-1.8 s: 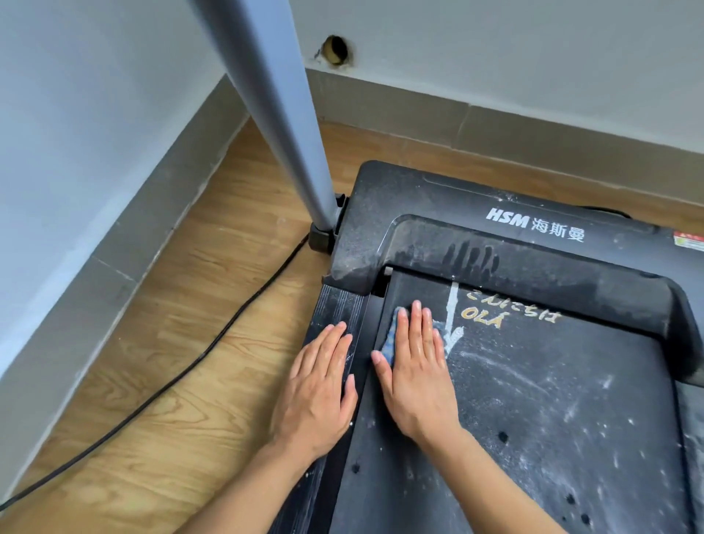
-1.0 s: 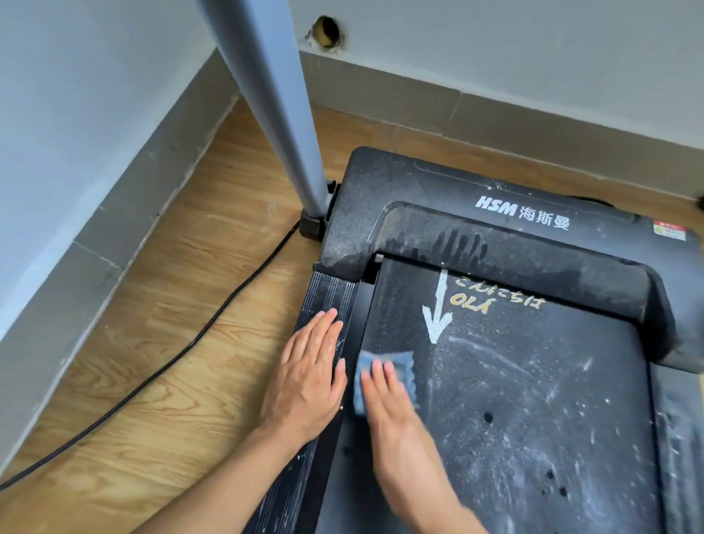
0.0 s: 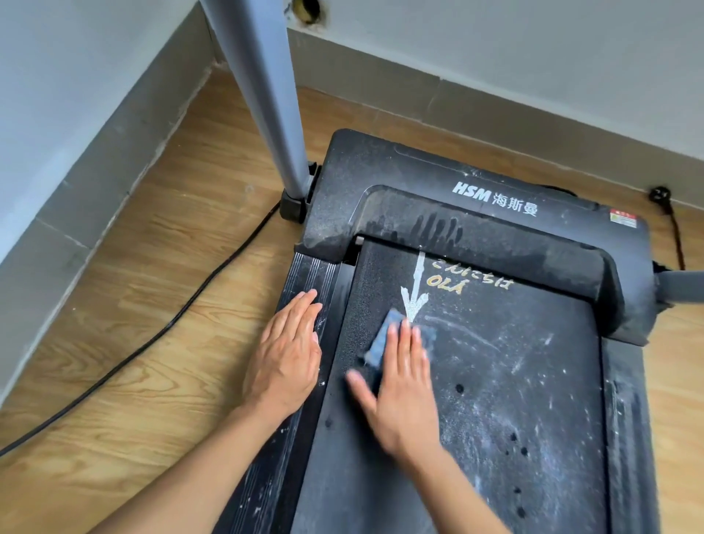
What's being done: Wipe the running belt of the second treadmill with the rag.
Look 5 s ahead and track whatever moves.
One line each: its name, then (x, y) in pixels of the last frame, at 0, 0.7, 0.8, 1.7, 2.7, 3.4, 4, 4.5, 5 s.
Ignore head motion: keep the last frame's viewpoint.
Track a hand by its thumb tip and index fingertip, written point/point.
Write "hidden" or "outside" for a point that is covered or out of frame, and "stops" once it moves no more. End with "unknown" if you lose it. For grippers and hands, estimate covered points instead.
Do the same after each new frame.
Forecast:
blue striped rag: (399, 341) (444, 308) (448, 283) (474, 406) (501, 415) (490, 463) (538, 500) (536, 353) (526, 319)
left hand: (311, 332)/(315, 302) (358, 338)/(354, 301) (358, 338)/(353, 301) (359, 340)/(353, 303) (359, 341)/(358, 302) stops
right hand: (351, 369)/(396, 324) (390, 330)/(442, 293) (397, 301)/(448, 268) (430, 452)/(469, 399) (432, 433)/(485, 391) (413, 482)/(470, 441) outside/(515, 482) (474, 378)/(520, 338) (469, 336)/(510, 301)

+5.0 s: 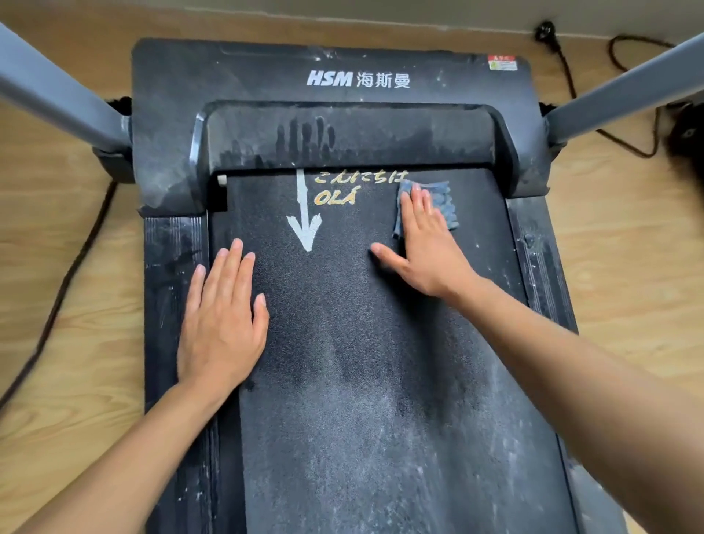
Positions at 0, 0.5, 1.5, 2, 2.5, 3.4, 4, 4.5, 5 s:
blue striped rag: (426, 208) (471, 240) (520, 399) (490, 250) (482, 244) (399, 219) (345, 229) (332, 373) (292, 306)
left hand: (257, 293)/(242, 251) (259, 296)/(244, 253) (256, 294)/(240, 253) (258, 295)/(240, 252) (256, 294)/(241, 252) (257, 295)/(242, 253) (213, 315)/(220, 256) (213, 313)/(208, 257) (180, 299)/(193, 252)
right hand: (373, 247)/(408, 195) (424, 288)/(454, 231) (477, 463)/(500, 388) (435, 292)/(474, 237) (423, 283)/(466, 227) (335, 267)/(381, 209) (280, 282)/(325, 221) (266, 442)/(307, 369) (241, 379)/(270, 309)

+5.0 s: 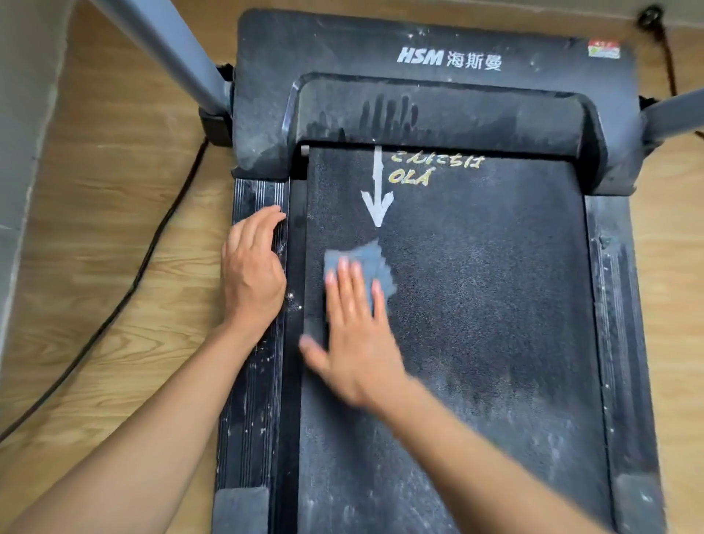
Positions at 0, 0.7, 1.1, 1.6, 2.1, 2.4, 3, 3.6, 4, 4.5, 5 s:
blue striped rag: (359, 276) (351, 224) (352, 338) (462, 239) (551, 187) (532, 184) (373, 182) (556, 188) (410, 176) (424, 198) (512, 229)
left hand: (260, 256)/(275, 214) (268, 243)/(276, 213) (275, 239)/(275, 216) (325, 255)/(302, 219) (328, 256)/(301, 210) (333, 261)/(301, 211) (297, 261)/(299, 228) (299, 259)/(299, 231) (294, 253)/(289, 221) (284, 254)/(277, 221) (282, 258)/(278, 221)
right hand: (307, 336)/(337, 276) (324, 269)/(335, 217) (357, 332)/(352, 286) (480, 240)/(491, 236) (548, 201)/(566, 180) (470, 167)/(534, 166) (341, 234)/(361, 168) (505, 183)/(561, 174) (340, 171)/(406, 153) (385, 242)/(414, 183) (436, 239)/(499, 212)

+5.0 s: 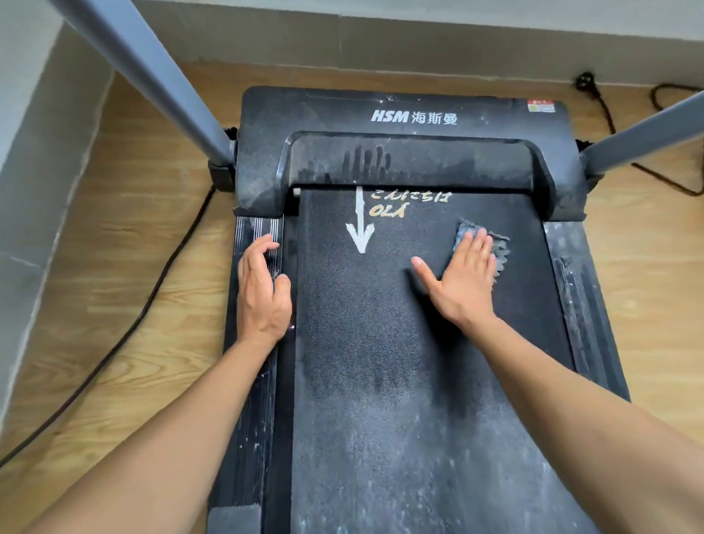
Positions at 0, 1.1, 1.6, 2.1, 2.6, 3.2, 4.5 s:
blue striped rag: (481, 249) (465, 286) (390, 298) (483, 304) (367, 337) (455, 342) (312, 361)
left hand: (279, 279)/(276, 249) (269, 293)/(274, 260) (298, 318)/(284, 276) (295, 327)/(290, 285) (291, 321)/(286, 278) (283, 335)/(283, 286) (268, 308)/(284, 284)
right hand: (414, 260)/(471, 236) (394, 302)/(452, 272) (357, 346)/(378, 291) (408, 321)/(471, 292) (349, 406)/(360, 336) (382, 370)/(443, 328) (271, 445)/(296, 360)

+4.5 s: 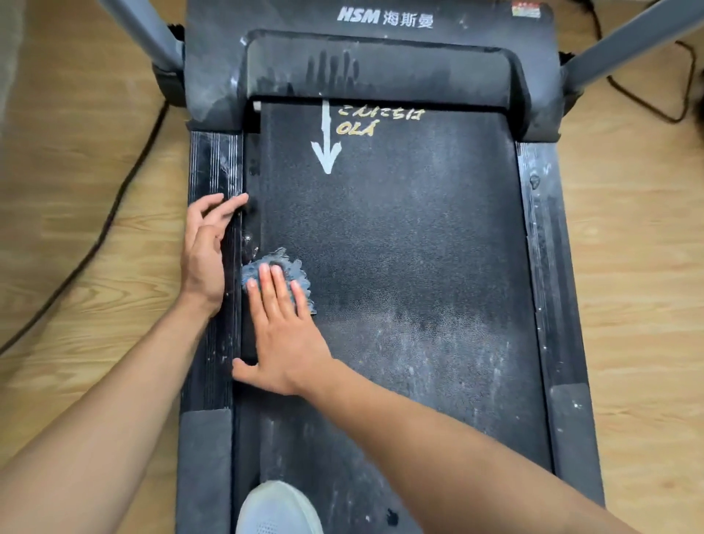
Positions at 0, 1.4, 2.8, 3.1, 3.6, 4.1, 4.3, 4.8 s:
blue striped rag: (276, 282) (368, 264) (339, 236) (343, 236) (321, 242) (319, 242) (317, 246) (348, 254)
left hand: (226, 226)/(240, 201) (358, 281)/(359, 269) (327, 244)/(327, 232) (336, 242)/(332, 224) (291, 207)/(291, 219) (295, 192)/(300, 199) (291, 190)/(285, 203) (338, 274)/(334, 241)
right hand: (238, 358)/(260, 281) (380, 250)/(392, 220) (317, 247)/(331, 217) (338, 249)/(346, 210) (339, 280)/(356, 229) (338, 259)/(338, 244) (340, 260)/(347, 249) (363, 255)/(369, 240)

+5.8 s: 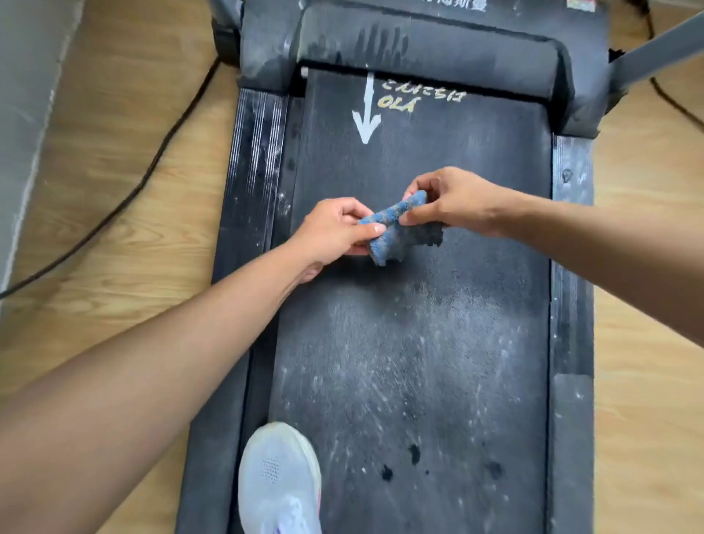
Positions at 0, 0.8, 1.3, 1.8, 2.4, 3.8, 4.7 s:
blue striped rag: (399, 228) (396, 193) (327, 225) (314, 251) (322, 251) (287, 408) (322, 363)
left hand: (380, 233)/(373, 227) (309, 197)/(297, 103) (257, 274)/(252, 233) (256, 276)/(249, 231) (253, 271)/(253, 231) (242, 304)/(244, 267) (238, 306)/(241, 267)
right hand: (401, 223)/(407, 214) (375, 203)/(386, 179) (330, 253)/(326, 238) (315, 257)/(320, 241) (307, 236)/(326, 203) (267, 422)/(288, 374) (273, 382)/(304, 339)

